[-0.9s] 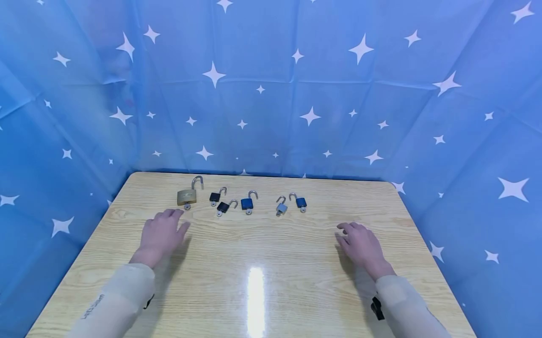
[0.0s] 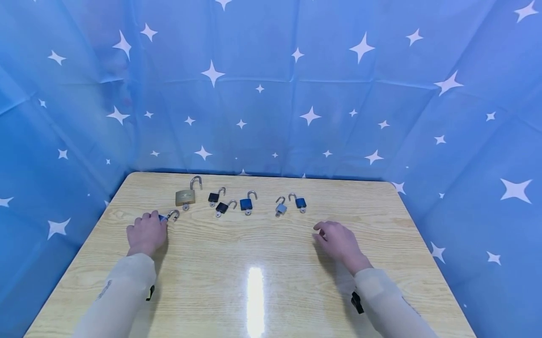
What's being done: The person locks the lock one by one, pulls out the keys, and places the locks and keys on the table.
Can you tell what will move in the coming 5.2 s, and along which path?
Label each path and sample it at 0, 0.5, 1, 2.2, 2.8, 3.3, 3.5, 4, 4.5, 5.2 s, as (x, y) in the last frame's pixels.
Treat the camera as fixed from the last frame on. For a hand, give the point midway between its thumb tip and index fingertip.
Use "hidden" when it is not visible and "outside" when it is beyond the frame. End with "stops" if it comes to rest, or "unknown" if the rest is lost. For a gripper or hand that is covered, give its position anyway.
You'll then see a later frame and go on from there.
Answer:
blue padlock: (163, 219) (164, 219) (165, 220) (217, 221) (243, 227) (259, 232) (261, 233) (264, 234) (268, 239) (268, 240)
small silver key: hidden hidden hidden hidden (240, 239) (256, 244) (258, 245) (263, 247) (264, 251) (266, 251)
left hand: (166, 218) (167, 220) (169, 219) (223, 219) (249, 224) (264, 228) (267, 229) (269, 232) (272, 237) (275, 238)
right hand: (321, 234) (318, 234) (315, 232) (299, 226) (289, 224) (285, 220) (284, 219) (282, 219) (275, 225) (275, 222)

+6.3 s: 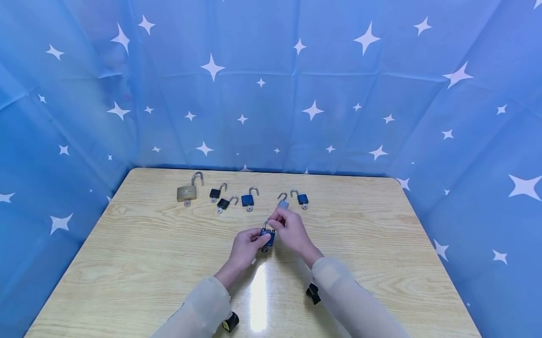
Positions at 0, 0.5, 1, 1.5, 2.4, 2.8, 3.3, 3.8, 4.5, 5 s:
blue padlock: (268, 238) (267, 236) (265, 238) (256, 233) (257, 225) (257, 225) (254, 219) (251, 221) (234, 229) (219, 230)
small silver key: (264, 250) (265, 247) (262, 250) (255, 244) (260, 237) (260, 237) (259, 240) (257, 248) (244, 254) (231, 255)
left hand: (277, 235) (277, 233) (275, 235) (266, 228) (264, 221) (263, 221) (260, 215) (257, 216) (242, 224) (227, 225)
right hand: (275, 222) (275, 222) (274, 220) (275, 230) (267, 236) (267, 239) (268, 246) (266, 250) (252, 259) (240, 259)

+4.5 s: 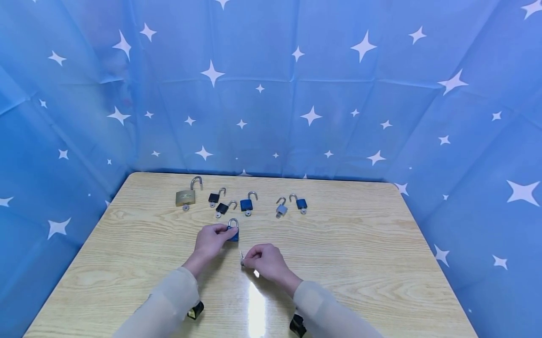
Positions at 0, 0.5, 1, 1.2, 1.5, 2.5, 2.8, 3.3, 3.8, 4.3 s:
blue padlock: (233, 234) (217, 235) (214, 235) stops
small silver key: (242, 259) (229, 260) (227, 255) (226, 254) (219, 256) (205, 256) stops
left hand: (241, 229) (225, 230) (221, 232) (220, 231) (218, 230) (203, 226) (199, 226) (200, 227) (201, 225) (202, 215)
right hand: (251, 264) (238, 264) (234, 261) (233, 261) (228, 262) (216, 260) (217, 259) (218, 259) (237, 250) (278, 241)

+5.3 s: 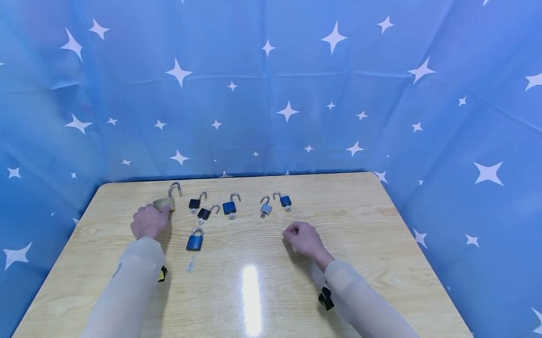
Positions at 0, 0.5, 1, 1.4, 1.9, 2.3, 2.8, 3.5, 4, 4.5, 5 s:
large brass padlock: (164, 205) (164, 205) (164, 206) (161, 209) (168, 204) (194, 214) (231, 227) (245, 240) (247, 241) (249, 242) (252, 244)
round-headed silver key: hidden hidden (168, 217) (164, 219) (170, 216) (196, 229) (234, 243) (246, 255) (248, 257) (251, 258) (253, 260)
left hand: (165, 209) (166, 210) (166, 212) (161, 211) (170, 204) (195, 214) (233, 225) (248, 238) (251, 239) (256, 245) (255, 250)
right hand: (291, 235) (288, 233) (290, 235) (291, 237) (289, 237) (289, 237) (288, 234) (275, 216) (274, 215) (266, 215) (253, 220)

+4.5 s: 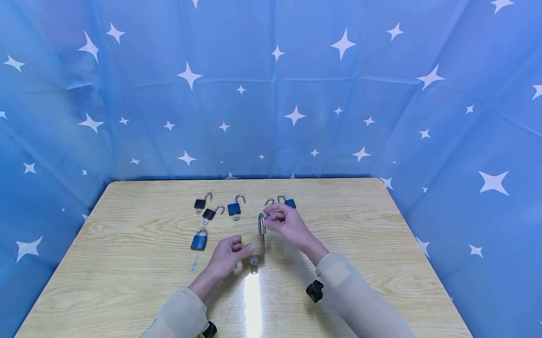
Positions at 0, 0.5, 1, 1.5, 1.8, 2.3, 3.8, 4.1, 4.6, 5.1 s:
right hand: (270, 217) (258, 222) (264, 219) (263, 219) (263, 220) (260, 222) (259, 223) (258, 224) (260, 227) (260, 222)

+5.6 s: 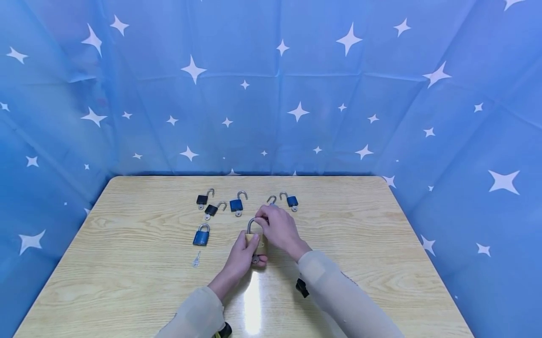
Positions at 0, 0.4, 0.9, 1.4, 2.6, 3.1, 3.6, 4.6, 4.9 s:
large brass padlock: (257, 243) (255, 244) (249, 237) (250, 234) (251, 232) (251, 233) (252, 233) (240, 231) (230, 233)
round-headed silver key: (255, 258) (253, 260) (249, 253) stops
left hand: (264, 237) (262, 236) (256, 231) (256, 228) (258, 227) (257, 228) (257, 228) (245, 222) (238, 229)
right hand: (263, 220) (269, 218) (273, 240) (260, 253) (259, 248) (258, 249) (259, 251) (260, 258) (260, 258)

